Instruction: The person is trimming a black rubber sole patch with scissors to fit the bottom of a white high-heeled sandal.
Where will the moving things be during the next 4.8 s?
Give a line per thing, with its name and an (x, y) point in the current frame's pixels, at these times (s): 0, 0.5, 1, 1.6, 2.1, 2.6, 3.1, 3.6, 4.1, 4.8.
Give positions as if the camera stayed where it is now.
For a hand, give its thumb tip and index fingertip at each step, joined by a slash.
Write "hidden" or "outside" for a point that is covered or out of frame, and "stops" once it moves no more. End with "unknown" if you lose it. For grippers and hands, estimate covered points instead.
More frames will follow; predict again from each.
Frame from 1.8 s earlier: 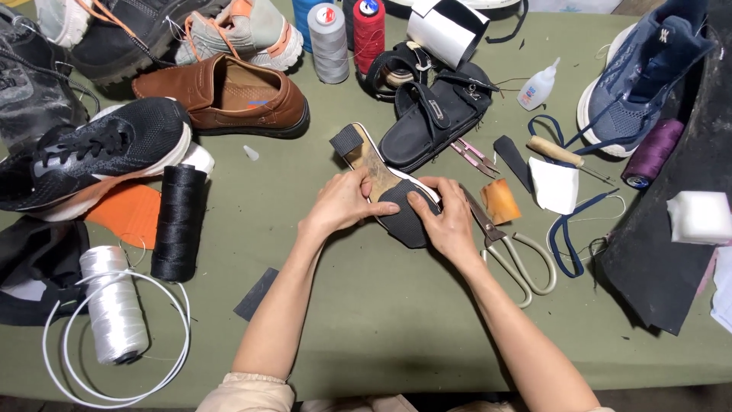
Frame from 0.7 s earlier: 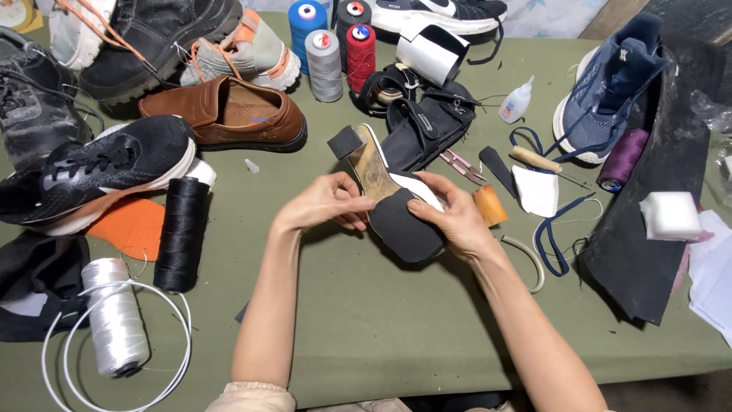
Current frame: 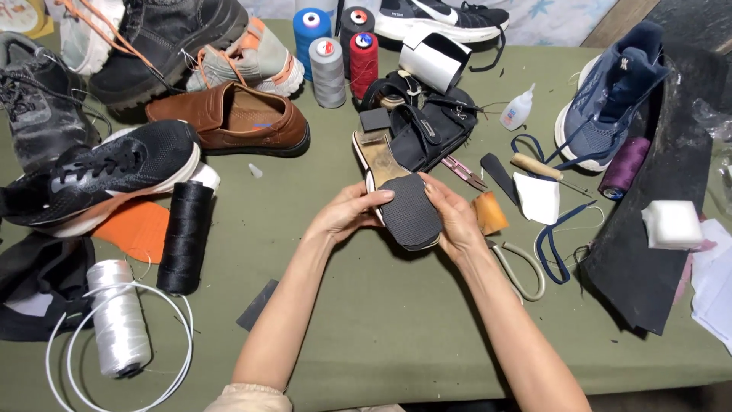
white high-heeled sandal with black sole patch: (396, 183) (372, 149) (373, 152) (367, 154) (370, 154) (361, 153) (370, 157) stops
large metal scissors: (503, 254) (503, 254) (503, 254) (503, 254) (503, 254) (490, 257) (484, 235) (451, 223) stops
left hand: (396, 192)/(393, 192) (383, 185)/(369, 153) (389, 189)/(366, 146) (377, 173)/(364, 152) (389, 191)/(368, 152) (382, 193)/(359, 151) (382, 202)/(371, 156) (383, 205)/(367, 152) (383, 208)/(370, 153) (386, 213)/(374, 154)
right hand: (428, 187)/(420, 174) (392, 214)/(400, 202) (386, 214)/(406, 200) (405, 204)/(396, 212) (413, 215)/(411, 208) (500, 289)/(515, 276) (470, 269)/(501, 257) (439, 259)/(468, 225) (442, 257)/(468, 224) (450, 251)/(475, 234)

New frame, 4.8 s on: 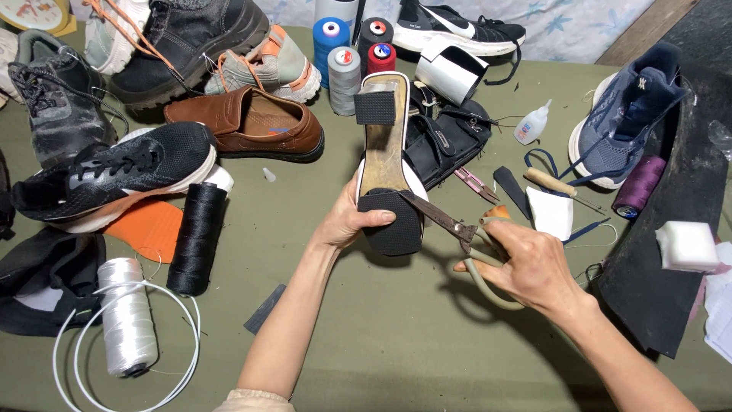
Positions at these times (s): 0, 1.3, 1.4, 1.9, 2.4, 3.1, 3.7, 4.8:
white high-heeled sandal with black sole patch: (387, 167) (394, 172) (394, 174) (403, 189) (411, 203) (412, 184) (414, 193) (427, 225)
large metal scissors: (469, 237) (477, 234) (480, 234) (486, 238) (495, 242) (488, 261) (491, 259) (559, 207)
left hand: (399, 221)/(389, 162) (403, 225)/(396, 169) (403, 224)/(397, 168) (391, 235)/(406, 194) (393, 248)/(414, 199) (413, 238)/(414, 186) (407, 245)/(415, 193) (401, 267)/(425, 227)
right hand: (462, 261)/(488, 246) (465, 262)/(498, 228) (470, 258)/(505, 225) (483, 267)/(514, 217) (488, 271)/(526, 215) (476, 279)/(512, 284) (481, 281)/(512, 273) (553, 228)/(598, 173)

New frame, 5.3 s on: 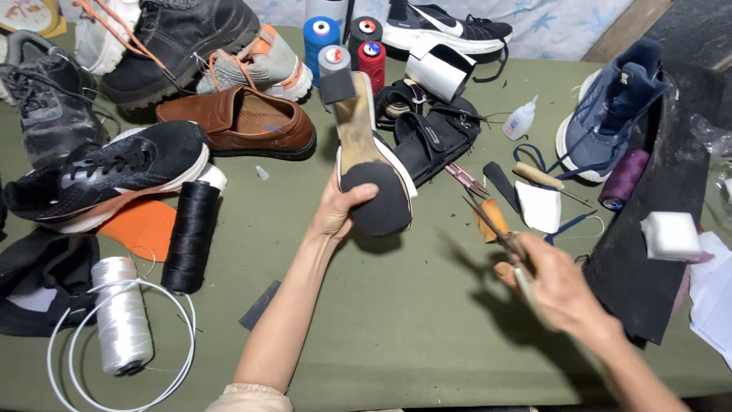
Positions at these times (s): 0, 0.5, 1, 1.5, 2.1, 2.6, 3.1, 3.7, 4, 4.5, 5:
white high-heeled sandal with black sole patch: (367, 158) (336, 147) (336, 148) (335, 148) (338, 148) (329, 146) (341, 144) (358, 149) stops
large metal scissors: (509, 250) (431, 232) (424, 223) (422, 223) (428, 231) (436, 273) (425, 267) stops
left hand: (375, 190)/(368, 153) (363, 166)/(335, 140) (365, 169)/(335, 141) (363, 170)/(333, 141) (361, 168)/(337, 144) (350, 162)/(326, 138) (360, 169)/(344, 142) (374, 174)/(351, 152) (375, 175)/(354, 154) (380, 179)/(359, 155) (379, 180)/(359, 157)
right hand: (502, 268)/(519, 269) (415, 245)/(438, 256) (403, 230)/(430, 242) (401, 236)/(431, 249) (410, 236)/(423, 265) (442, 283)/(449, 303) (437, 270)/(430, 302) (433, 258)/(426, 295) (431, 258)/(427, 296) (426, 260)/(433, 296) (421, 267)/(440, 295)

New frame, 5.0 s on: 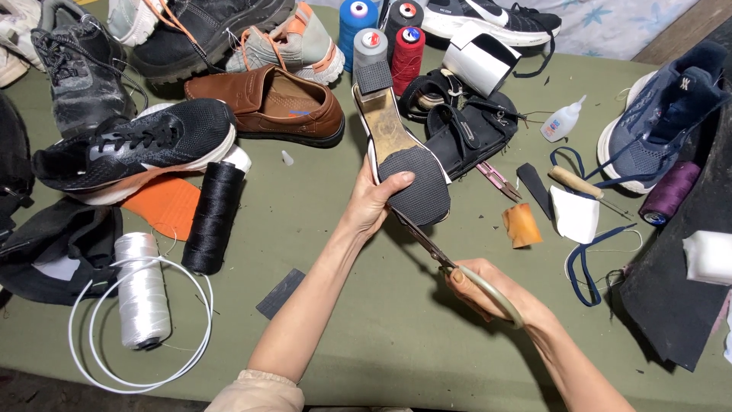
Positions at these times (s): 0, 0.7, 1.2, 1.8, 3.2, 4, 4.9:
white high-heeled sandal with black sole patch: (397, 143) (399, 145) (391, 143) (391, 142) (419, 152) (437, 161) (425, 164)
large metal scissors: (452, 267) (453, 265) (443, 275) (531, 255) (541, 263) stops
left hand: (413, 174)/(393, 148) (415, 176)/(396, 149) (407, 167)/(387, 144) (380, 158)/(402, 145) (429, 200)/(419, 145) (441, 220)/(435, 158) (429, 198)/(426, 159)
right hand: (449, 268)/(466, 299) (446, 271)/(472, 291) (431, 304)/(459, 294) (529, 282)/(551, 254) (451, 212)/(433, 213) (461, 191)/(459, 186) (440, 211)/(451, 177)

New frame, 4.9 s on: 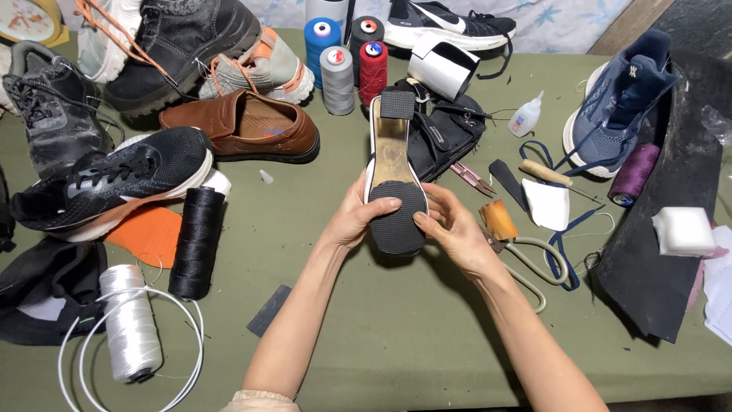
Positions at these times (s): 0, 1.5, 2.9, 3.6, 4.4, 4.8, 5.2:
white high-heeled sandal with black sole patch: (395, 172) (370, 170) (370, 174) (365, 175) (370, 166) (377, 168) (378, 170)
left hand: (401, 203)/(395, 166) (384, 180)/(375, 154) (372, 199)/(365, 166) (358, 178)/(367, 168) (372, 171)/(374, 156) (387, 176)/(394, 165) (393, 179)/(397, 172)
right hand: (413, 215)/(422, 181) (453, 197)/(447, 177) (443, 190)/(454, 162) (426, 197)/(441, 163) (432, 187)/(438, 168) (416, 190)/(477, 152) (398, 196)/(470, 151)

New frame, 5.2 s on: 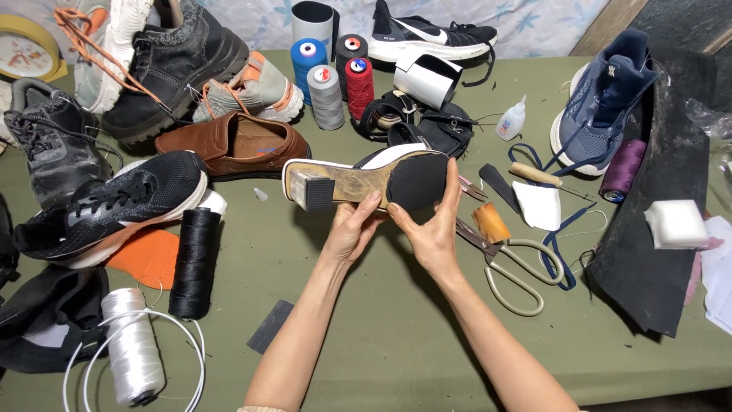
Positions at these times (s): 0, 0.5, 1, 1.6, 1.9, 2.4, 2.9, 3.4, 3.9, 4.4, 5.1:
white high-heeled sandal with black sole patch: (366, 181) (363, 173) (368, 174) (415, 199) (388, 233) (368, 211) (359, 204) (349, 212) (352, 241) (345, 235) (345, 235)
left hand: (381, 189)/(385, 182) (364, 181)/(372, 167) (373, 181)/(372, 189) (375, 199)/(374, 180) (377, 208)/(387, 192) (355, 195)/(351, 166) (349, 184)/(336, 165) (341, 178)/(334, 172) (361, 203)/(329, 170) (432, 231)/(435, 224) (419, 224)/(423, 224)
right hand: (387, 205)/(455, 158) (421, 188)/(435, 169) (430, 185)/(427, 170) (474, 160)/(462, 156) (399, 184)/(394, 162) (502, 287)/(512, 273) (517, 287)/(525, 266) (483, 289)/(515, 262) (481, 288)/(506, 248) (499, 294)/(517, 246) (494, 297)/(516, 249)

